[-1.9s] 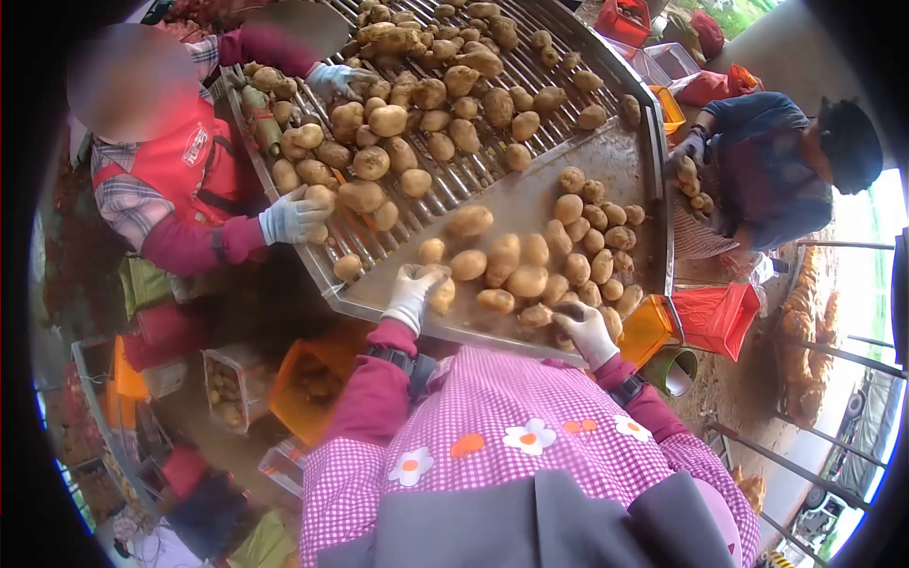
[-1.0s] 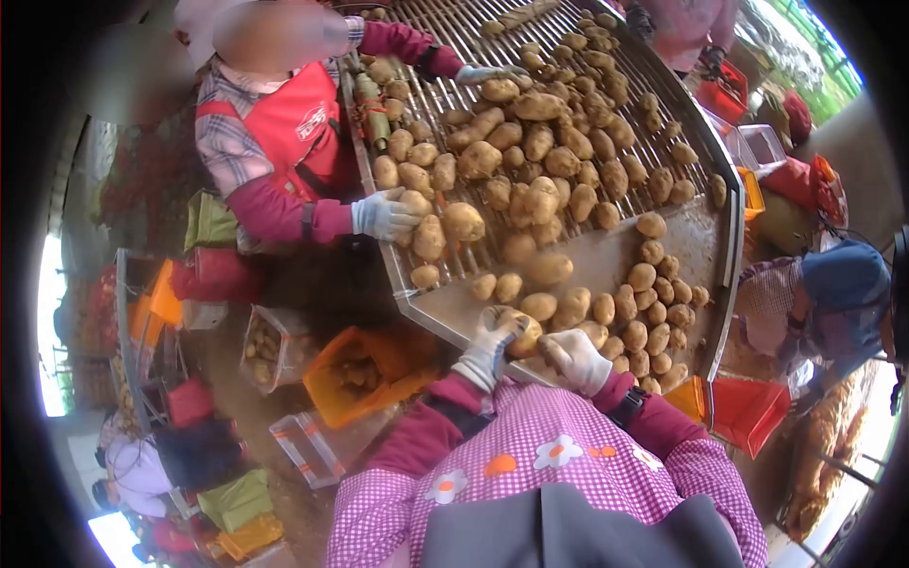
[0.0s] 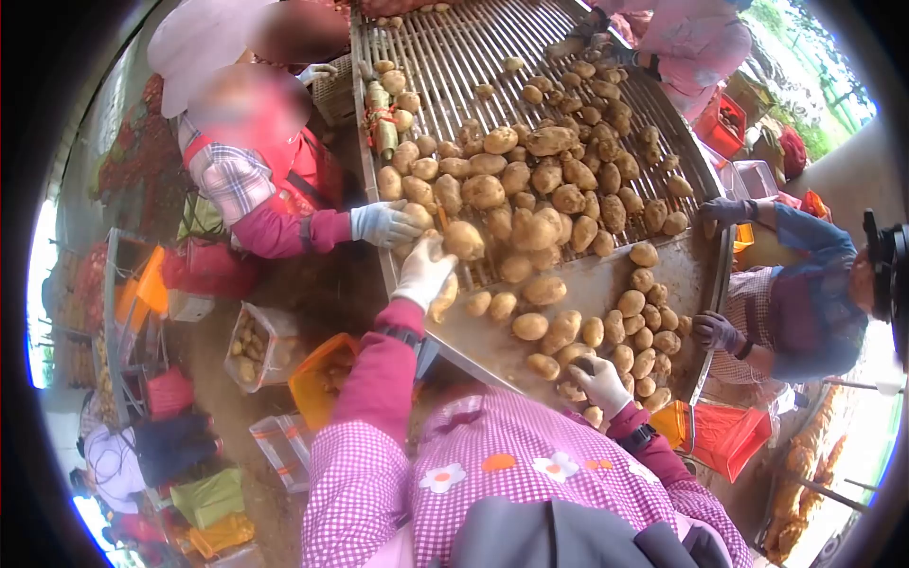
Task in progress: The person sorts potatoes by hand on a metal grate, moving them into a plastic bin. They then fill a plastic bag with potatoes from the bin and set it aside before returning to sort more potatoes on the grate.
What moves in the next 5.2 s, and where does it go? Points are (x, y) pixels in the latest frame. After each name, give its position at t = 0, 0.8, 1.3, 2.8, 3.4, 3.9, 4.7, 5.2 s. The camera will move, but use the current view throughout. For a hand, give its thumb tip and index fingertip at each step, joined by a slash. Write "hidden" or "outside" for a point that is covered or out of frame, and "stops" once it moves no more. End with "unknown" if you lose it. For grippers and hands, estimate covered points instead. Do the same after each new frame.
large round potato: (462, 240) (476, 255) (437, 365) (321, 431) hidden hidden hidden hidden
large lumpy potato: (537, 230) (537, 230) (540, 256) (343, 385) (373, 372) (308, 403) (329, 352) hidden
left hand: (446, 257)/(438, 239) (488, 272)/(466, 244) (428, 318)/(451, 323) (308, 433)/(310, 424) (348, 385)/(350, 378) (291, 398)/(306, 395) (340, 346)/(340, 341) (450, 266)/(437, 235)
right hand: (573, 370)/(572, 366) (580, 336)/(582, 324) (536, 259)/(535, 231) (340, 384)/(347, 369) (369, 377)/(381, 354) (419, 355)/(419, 340) (526, 354)/(529, 345) (602, 390)/(602, 385)

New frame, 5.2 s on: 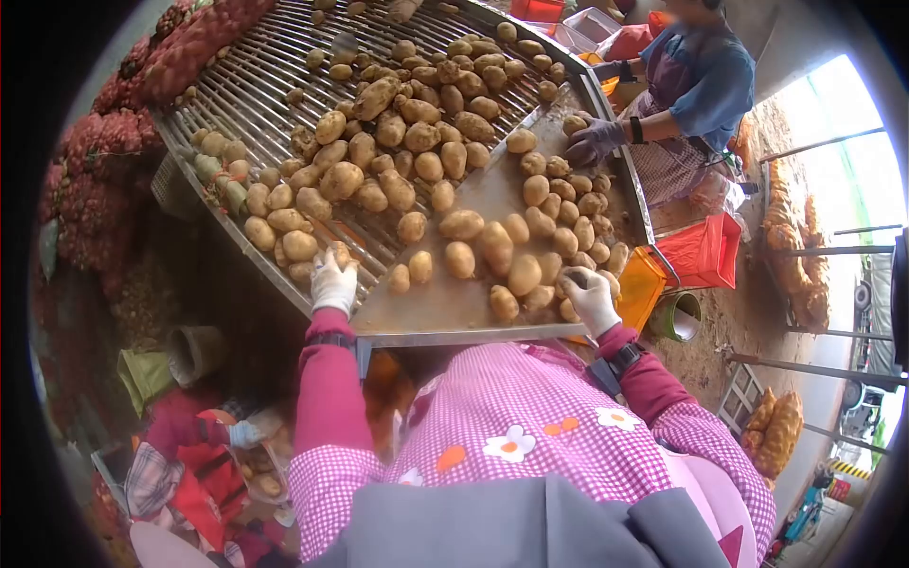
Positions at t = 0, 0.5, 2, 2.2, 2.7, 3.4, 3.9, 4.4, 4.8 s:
large oval potato: (338, 257) (375, 281) (415, 361) (371, 416) (372, 472) hidden hidden hidden hidden
long brown potato: (496, 248) (496, 244) (406, 317) (358, 380) (357, 453) hidden hidden hidden hidden
left hand: (353, 265)/(324, 247) (354, 281)/(366, 261) (361, 323)/(395, 291) (343, 398)/(366, 357) (339, 477)/(342, 450) (309, 314)/(286, 310) (331, 301)/(305, 291) stops
right hand: (561, 280)/(559, 276) (505, 270)/(508, 240) (449, 332)/(419, 281) (453, 302)/(437, 279) (469, 331)/(460, 319) (493, 343)/(479, 316) (527, 320)/(525, 290) (542, 287)/(542, 247) (540, 275)/(542, 242)

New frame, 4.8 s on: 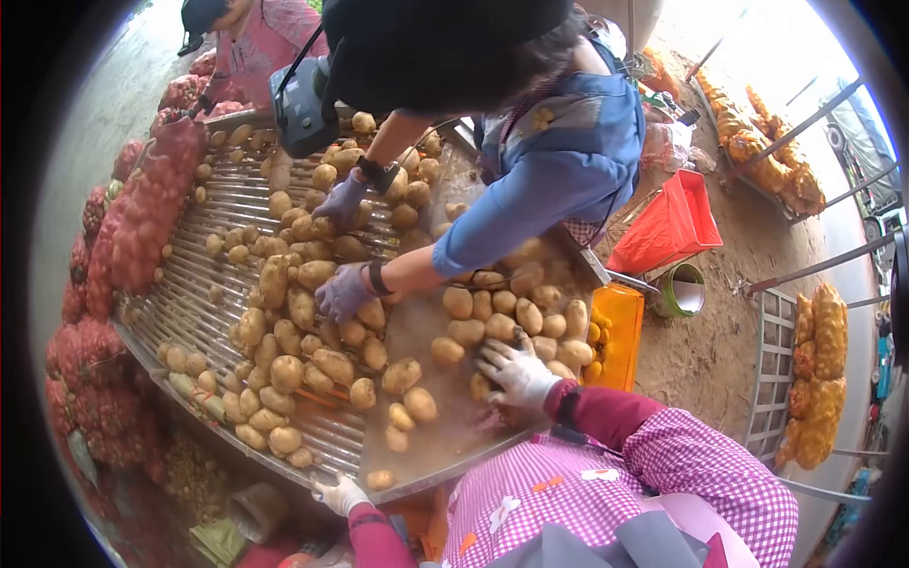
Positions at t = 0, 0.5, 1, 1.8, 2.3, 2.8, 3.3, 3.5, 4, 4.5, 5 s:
large rough potato: (286, 373) (286, 373) (286, 373) (286, 373) (286, 373) (286, 373) (306, 386) (347, 391) (356, 463) (367, 447) (371, 436)
left hand: (338, 473)/(309, 475) (339, 472)/(310, 474) (338, 473)/(308, 477) (337, 474)/(309, 476) (336, 474)/(312, 476) (336, 474)/(312, 476) (337, 474)/(312, 476) (332, 474)/(308, 478) (327, 482)/(330, 457) (375, 459)/(349, 458) (392, 451)/(351, 448)
right hand: (492, 396)/(482, 362) (488, 395)/(480, 359) (486, 398)/(473, 360) (380, 395)/(360, 364) (315, 392)/(294, 361) (358, 411)/(338, 393) (318, 400)/(285, 378) (353, 407)/(324, 381) (309, 394)/(279, 369) (346, 344)/(316, 337) (357, 366)/(321, 344)

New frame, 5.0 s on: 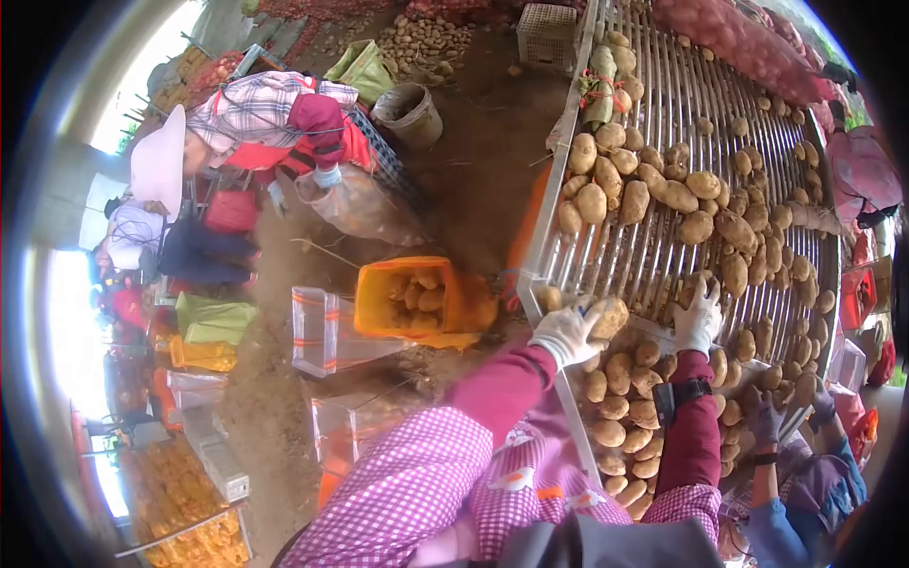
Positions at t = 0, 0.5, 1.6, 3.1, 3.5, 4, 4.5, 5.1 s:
knobbly brown potato: (695, 293) (655, 336) (341, 304) hidden hidden hidden hidden hidden
clear plastic bag with orange stripes: hidden hidden (329, 413) (329, 413) (337, 421) (349, 408) (326, 415) (285, 429)
left hand: (600, 346)/(601, 296) (592, 343)/(595, 300) (361, 465)/(364, 469) (332, 526)/(328, 535) (333, 528)/(322, 533) (327, 526)/(324, 533) (335, 528)/(323, 534) (275, 460)/(276, 456)
right hand: (677, 310)/(703, 276) (654, 337)/(665, 317) (373, 350)/(370, 334) (294, 445)/(294, 439) (334, 451)/(335, 449) (361, 455)/(362, 454) (296, 427)/(294, 425) (230, 444)/(230, 437)

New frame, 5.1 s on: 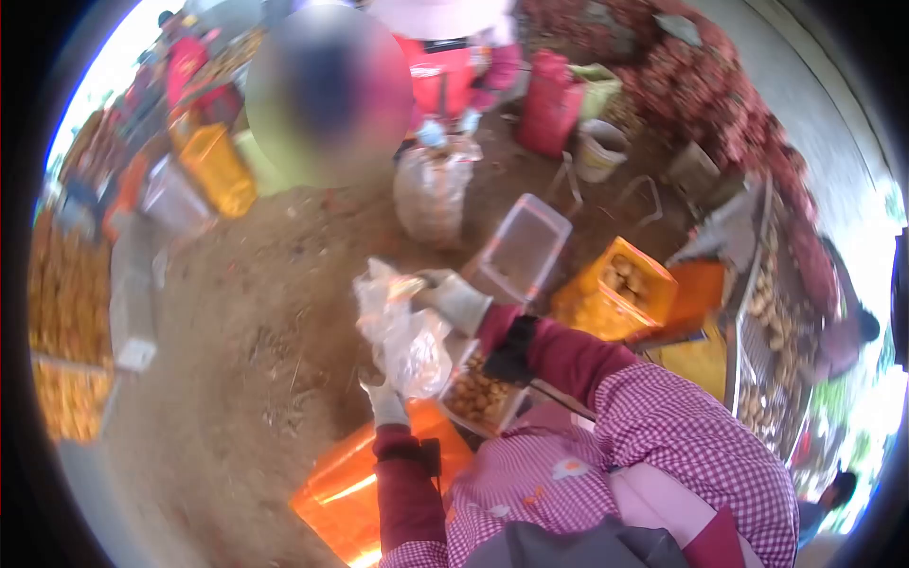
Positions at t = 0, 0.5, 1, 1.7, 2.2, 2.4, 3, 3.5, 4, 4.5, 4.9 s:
clear plastic bag with orange stripes: (402, 329) (573, 237) (694, 271) (711, 222) (640, 268) (611, 259) (570, 229) (574, 243) (615, 249) (651, 231) (665, 230)
metal wire bag stand: (608, 199) (608, 199) (608, 199) (608, 199) (608, 199) (608, 199) (608, 199) (618, 216) (669, 221) (706, 238) (728, 216)
left hand: (388, 367)/(369, 360) (614, 254)/(602, 225) (701, 288)/(701, 285) (738, 190)/(735, 188) (687, 232)/(693, 207) (638, 222)/(635, 217) (605, 178)/(598, 174) (608, 191)/(604, 188) (651, 197)/(650, 199) (677, 196)/(673, 198) (697, 201)/(694, 201)
right hand: (406, 297)/(399, 284) (757, 191)/(746, 171) (801, 311)/(801, 302) (803, 236)/(801, 228) (714, 224)/(709, 214) (693, 224)/(688, 217) (661, 211)/(657, 206) (660, 248)/(659, 251) (677, 259)/(676, 262) (687, 251)/(688, 252) (712, 224)/(718, 216)

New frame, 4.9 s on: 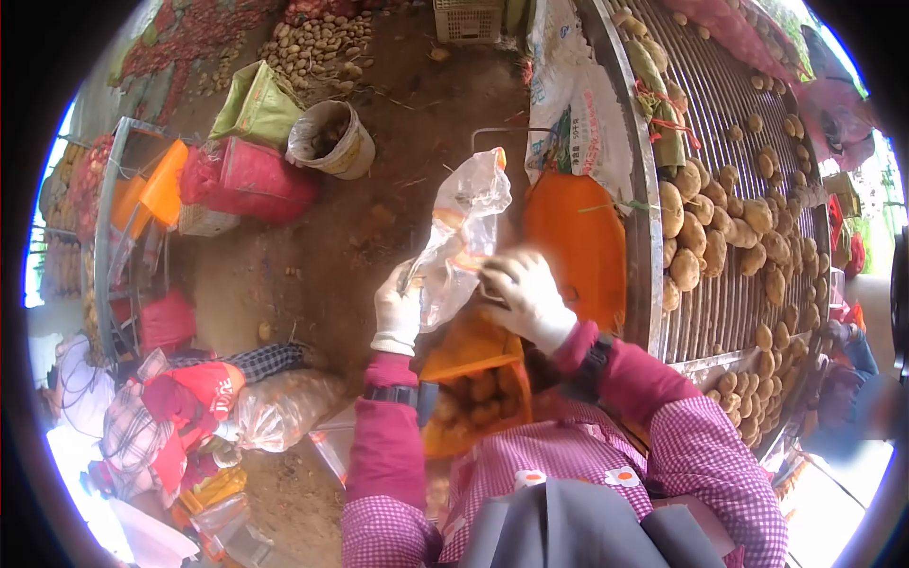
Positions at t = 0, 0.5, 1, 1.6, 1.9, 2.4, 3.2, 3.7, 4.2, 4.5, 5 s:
clear plastic bag with orange stripes: (457, 239) (469, 220) (490, 250) (492, 230) (497, 183) (485, 183) (523, 188) (518, 238) (518, 252) (518, 225) (511, 237)
metal wire bag stand: (514, 213) (514, 213) (514, 213) (514, 213) (514, 213) (514, 213) (514, 213) (514, 213) (514, 213) (514, 213) (511, 248)
left hand: (423, 270)/(422, 261) (402, 225)/(398, 215) (511, 302)/(504, 306) (425, 213)/(422, 211) (436, 174)/(440, 170) (435, 145)/(435, 145) (476, 187)/(482, 163) (471, 200)/(477, 174) (496, 240)/(508, 213) (505, 318)/(498, 288) (481, 328)/(475, 296)
right hand: (482, 305)/(481, 273) (543, 154)/(542, 144) (533, 312)/(535, 311) (540, 187)/(545, 179) (560, 135)/(555, 127) (538, 168)/(535, 170) (544, 220)/(564, 199) (520, 324)/(520, 327) (526, 346)/(517, 338) (537, 329)/(540, 304) (542, 327)/(540, 308)

